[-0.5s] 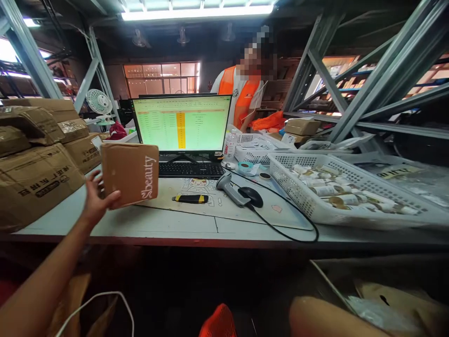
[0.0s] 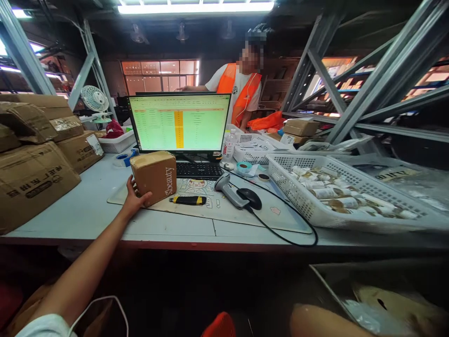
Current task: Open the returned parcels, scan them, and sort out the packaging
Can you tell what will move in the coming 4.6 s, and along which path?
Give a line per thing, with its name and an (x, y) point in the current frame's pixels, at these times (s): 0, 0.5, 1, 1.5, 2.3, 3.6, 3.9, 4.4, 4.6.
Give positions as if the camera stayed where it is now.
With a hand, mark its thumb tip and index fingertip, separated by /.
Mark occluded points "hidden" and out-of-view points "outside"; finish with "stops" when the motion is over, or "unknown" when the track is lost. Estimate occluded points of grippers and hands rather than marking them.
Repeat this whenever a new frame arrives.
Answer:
brown cardboard beauty parcel: (154, 177) (156, 176) (164, 184) (169, 188) (148, 175) (155, 177) (151, 174) (154, 194) (154, 193)
grey barcode scanner: (231, 192) (231, 192) (224, 187) (202, 153) (223, 187) (227, 193) stops
black and yellow utility knife: (189, 200) (189, 200) (189, 200) (189, 200) (189, 200) (178, 199) (181, 202) (194, 190) (196, 184)
left hand: (150, 193)/(131, 175) (152, 193)/(133, 174) (152, 199)/(143, 177) (147, 198)/(158, 185) (146, 188)/(131, 176) (151, 193)/(136, 176) (147, 185)/(132, 164) (140, 186)/(138, 159) (113, 190)/(129, 172)

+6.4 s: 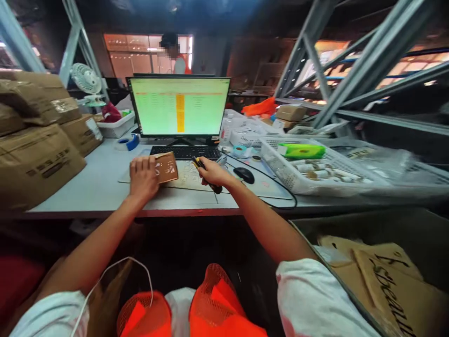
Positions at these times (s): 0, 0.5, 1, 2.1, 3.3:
brown cardboard beauty parcel: (161, 168) (160, 168) (158, 167) (155, 181) (160, 181)
black and yellow utility knife: (208, 175) (181, 166) (182, 179) (205, 167) (207, 183)
left hand: (154, 178)/(153, 157) (158, 178)/(158, 158) (153, 176)/(147, 156) (142, 195)/(138, 175) (158, 172)/(152, 166)
right hand: (197, 170)/(194, 166) (184, 172)/(182, 156) (186, 187)/(182, 175) (205, 172)/(200, 167) (165, 154)/(175, 163)

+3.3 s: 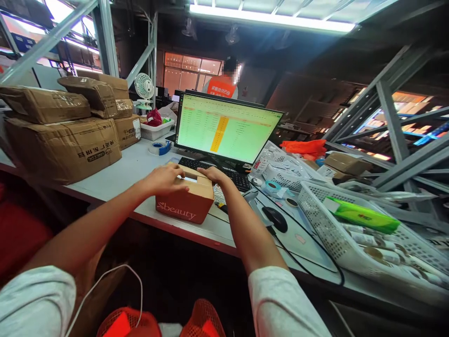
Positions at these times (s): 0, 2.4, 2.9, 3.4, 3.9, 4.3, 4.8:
grey barcode scanner: (255, 208) (255, 208) (255, 208) (259, 208) (249, 201) (241, 214) (252, 198)
pale blue product box: hidden hidden hidden (196, 189) (195, 188) (192, 179) (184, 190)

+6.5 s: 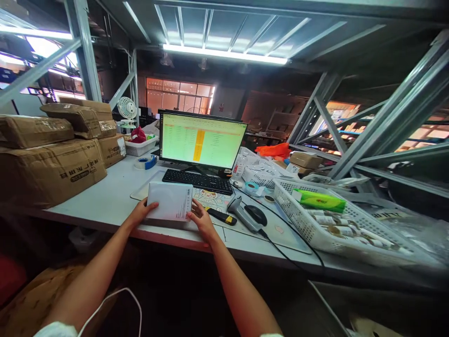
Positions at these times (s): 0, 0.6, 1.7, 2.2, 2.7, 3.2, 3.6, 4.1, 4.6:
right hand: (188, 212)/(191, 198) (203, 204)/(196, 205) (252, 215)/(254, 204) stops

